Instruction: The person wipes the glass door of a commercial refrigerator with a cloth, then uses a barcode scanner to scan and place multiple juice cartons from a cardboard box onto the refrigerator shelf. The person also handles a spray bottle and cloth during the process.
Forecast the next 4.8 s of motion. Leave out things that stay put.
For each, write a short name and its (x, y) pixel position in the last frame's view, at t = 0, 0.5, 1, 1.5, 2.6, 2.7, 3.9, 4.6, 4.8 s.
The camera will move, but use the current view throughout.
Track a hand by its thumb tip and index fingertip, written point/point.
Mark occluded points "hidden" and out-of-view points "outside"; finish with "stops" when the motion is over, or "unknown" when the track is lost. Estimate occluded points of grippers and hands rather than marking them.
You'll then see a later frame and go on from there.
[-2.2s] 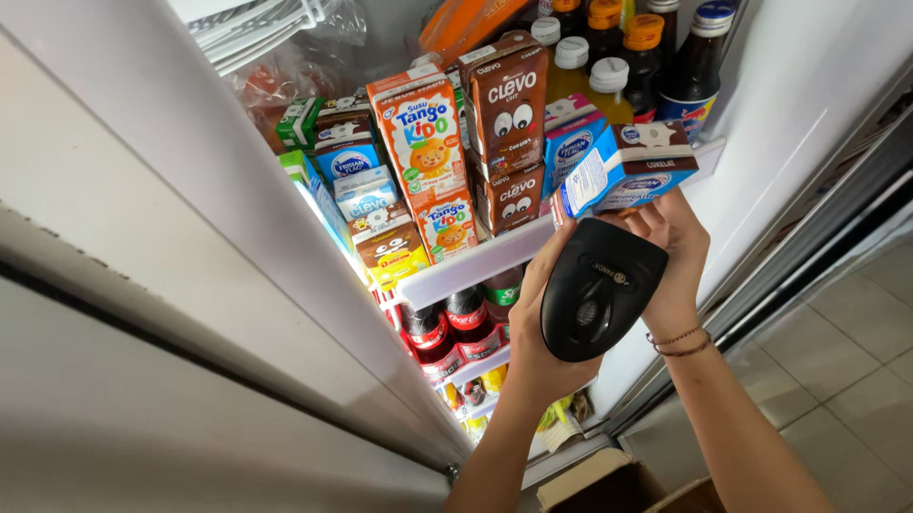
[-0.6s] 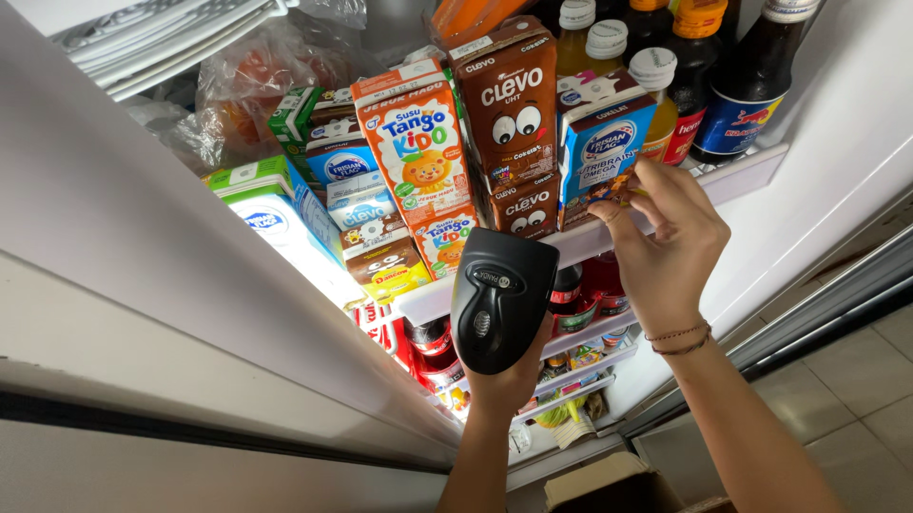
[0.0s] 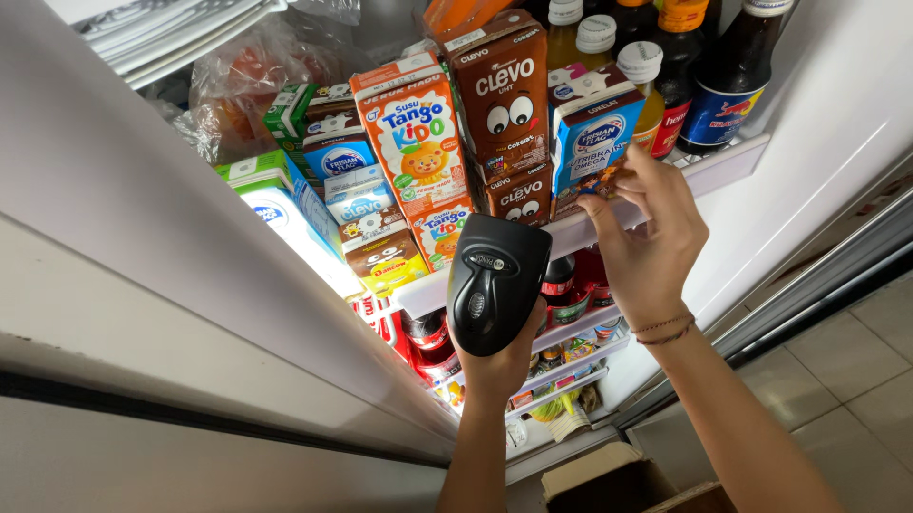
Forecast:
black barcode scanner: (495, 284) (505, 287) (508, 304) (571, 475) outside outside outside outside outside
blue and brown Frisian Flag carton: (595, 145) (599, 147) (531, 131) stops
blue and brown Frisian Flag carton: hidden hidden hidden outside outside outside outside (700, 499) (694, 485)
left hand: (543, 302)/(527, 286) (551, 309)/(533, 293) (555, 323)/(531, 300) (592, 508)/(585, 498) outside outside outside outside outside
right hand: (583, 194)/(625, 140) (579, 201)/(625, 134) (593, 246)/(622, 196) (683, 475)/(691, 451) outside outside outside/(698, 497) (725, 497)/(693, 458) (712, 492)/(688, 458)

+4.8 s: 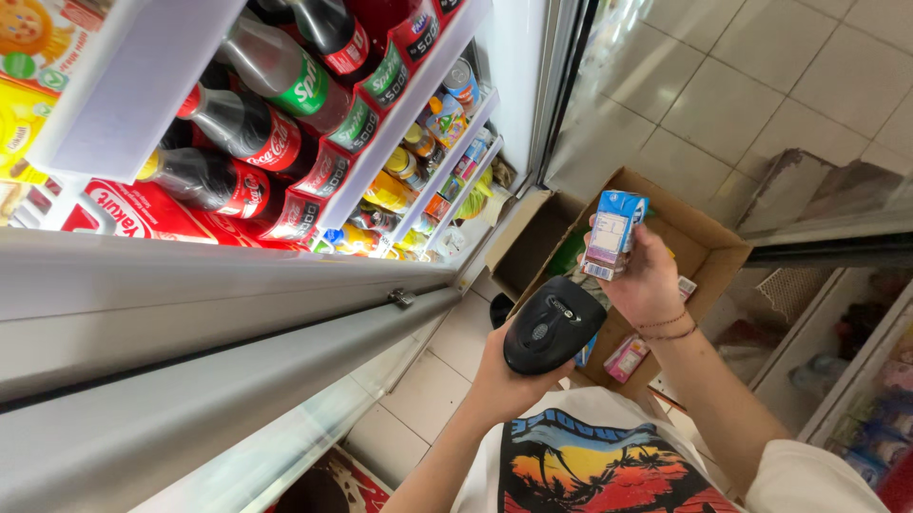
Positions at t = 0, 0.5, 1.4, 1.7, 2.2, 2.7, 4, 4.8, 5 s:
black barcode scanner: (552, 326) (495, 302) outside outside (237, 47) (255, 53) (550, 339) (560, 343) (562, 346)
blue and brown Frisian Flag carton: (613, 234) (500, 161) hidden hidden outside outside hidden hidden hidden
pink and yellow Dancow carton: (655, 272) (655, 272) (655, 272) (655, 272) (655, 272) (655, 272) (655, 272) (655, 272) (653, 293)
checkered cloth: (618, 288) (618, 288) hidden hidden hidden hidden (593, 289) (645, 309) (645, 309)
left hand: (575, 365)/(565, 322) (537, 335)/(494, 260) (288, 5)/outside (317, 91)/outside (304, 93)/outside (317, 110)/outside (572, 352)/(567, 361) (582, 356)/(574, 359) (583, 360)/(574, 366)
right hand: (644, 231)/(612, 212) (535, 207)/(537, 124) outside outside outside outside (601, 293)/(611, 266) (648, 292)/(640, 249) (640, 296)/(641, 266)

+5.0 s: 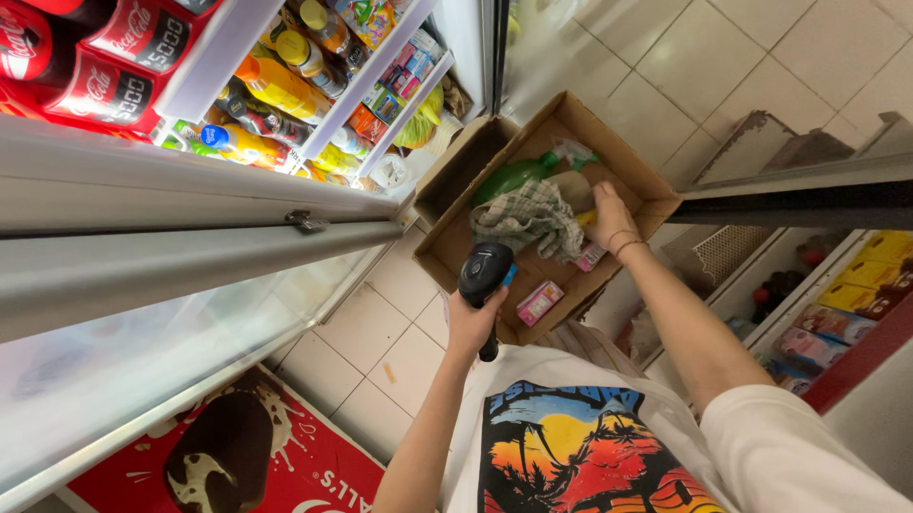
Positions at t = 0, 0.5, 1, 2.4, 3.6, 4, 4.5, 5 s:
black barcode scanner: (485, 274) (496, 263) (533, 284) (274, 349) hidden hidden hidden hidden
pink and yellow Dancow carton: (585, 218) (606, 211) (589, 216) (254, 191) hidden hidden hidden hidden
left hand: (506, 290)/(496, 296) (518, 281)/(510, 283) (554, 314)/(537, 279) (351, 402)/(259, 301) unknown
right hand: (584, 225)/(590, 191) (610, 209)/(615, 198) (595, 234)/(589, 188) (396, 214)/(362, 121) unknown

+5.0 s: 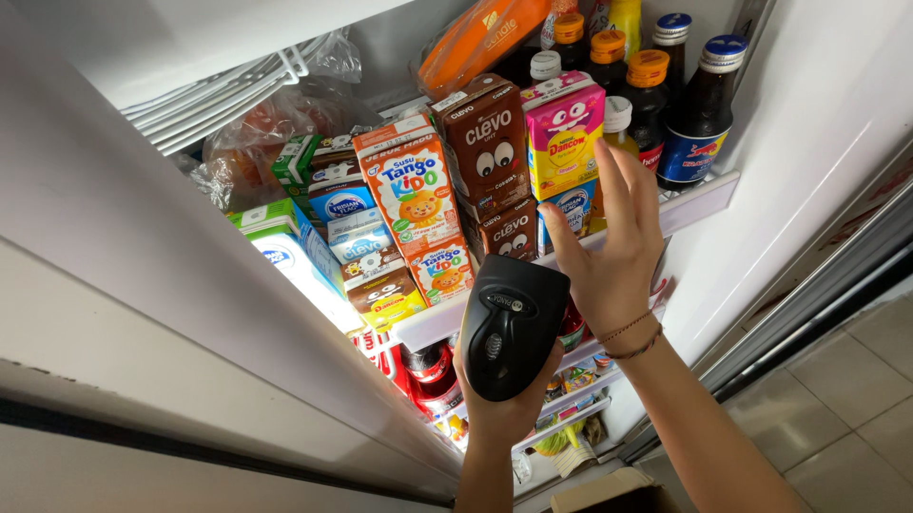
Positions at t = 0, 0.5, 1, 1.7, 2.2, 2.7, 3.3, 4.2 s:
black barcode scanner: (514, 326) (536, 342) (563, 493) outside outside outside outside outside
left hand: (560, 348)/(528, 312) (586, 368)/(561, 339) outside outside outside outside outside outside
right hand: (548, 205)/(599, 144) (590, 262)/(634, 210) (697, 467)/(701, 447) outside outside outside outside outside

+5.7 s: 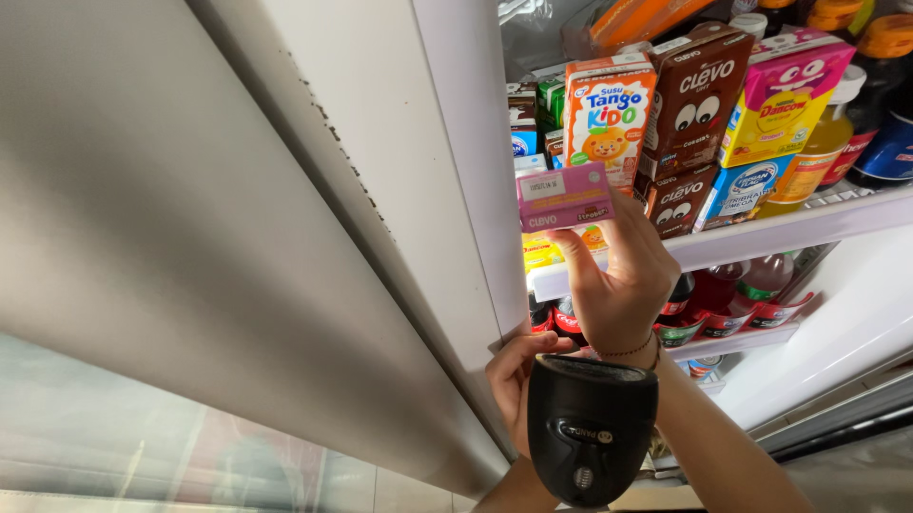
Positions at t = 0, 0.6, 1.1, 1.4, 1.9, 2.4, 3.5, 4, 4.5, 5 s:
black barcode scanner: (591, 427) (596, 426) (590, 409) (571, 395) (580, 379) (657, 496) outside outside outside outside
pink Clevo carton: (565, 198) (556, 164) (542, 147) (412, 167) stops
blue and pink Frisian Flag carton: outside outside outside outside outside outside outside outside outside (801, 504)
left hand: (560, 370)/(544, 342) (538, 366)/(539, 340) (551, 359)/(547, 338) (591, 385)/(542, 346) (617, 401)/(596, 381) outside/(663, 509) outside outside outside outside
right hand: (553, 221)/(580, 187) (540, 211)/(571, 191) (518, 217)/(539, 187) (504, 232)/(519, 204) (644, 347)/(657, 330) outside outside outside outside outside/(800, 481)

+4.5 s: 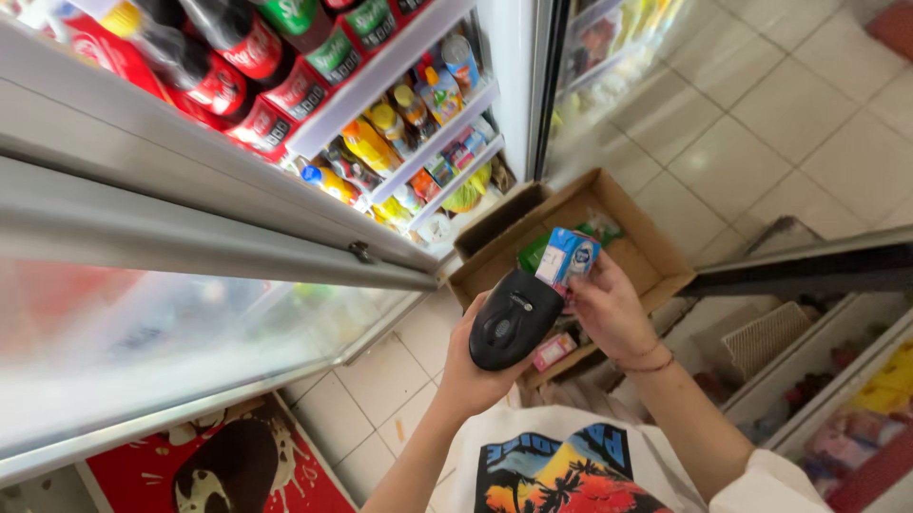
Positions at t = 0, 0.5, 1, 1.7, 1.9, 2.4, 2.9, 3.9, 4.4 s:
black barcode scanner: (514, 319) (480, 340) (202, 194) outside outside outside outside outside outside
blue and pink Frisian Flag carton: (568, 261) (473, 223) hidden hidden hidden hidden hidden hidden outside
left hand: (535, 354)/(527, 309) (487, 391)/(456, 265) (260, 235)/(79, 10) outside outside outside outside outside outside
right hand: (571, 281)/(566, 241) (530, 226)/(536, 168) outside unknown

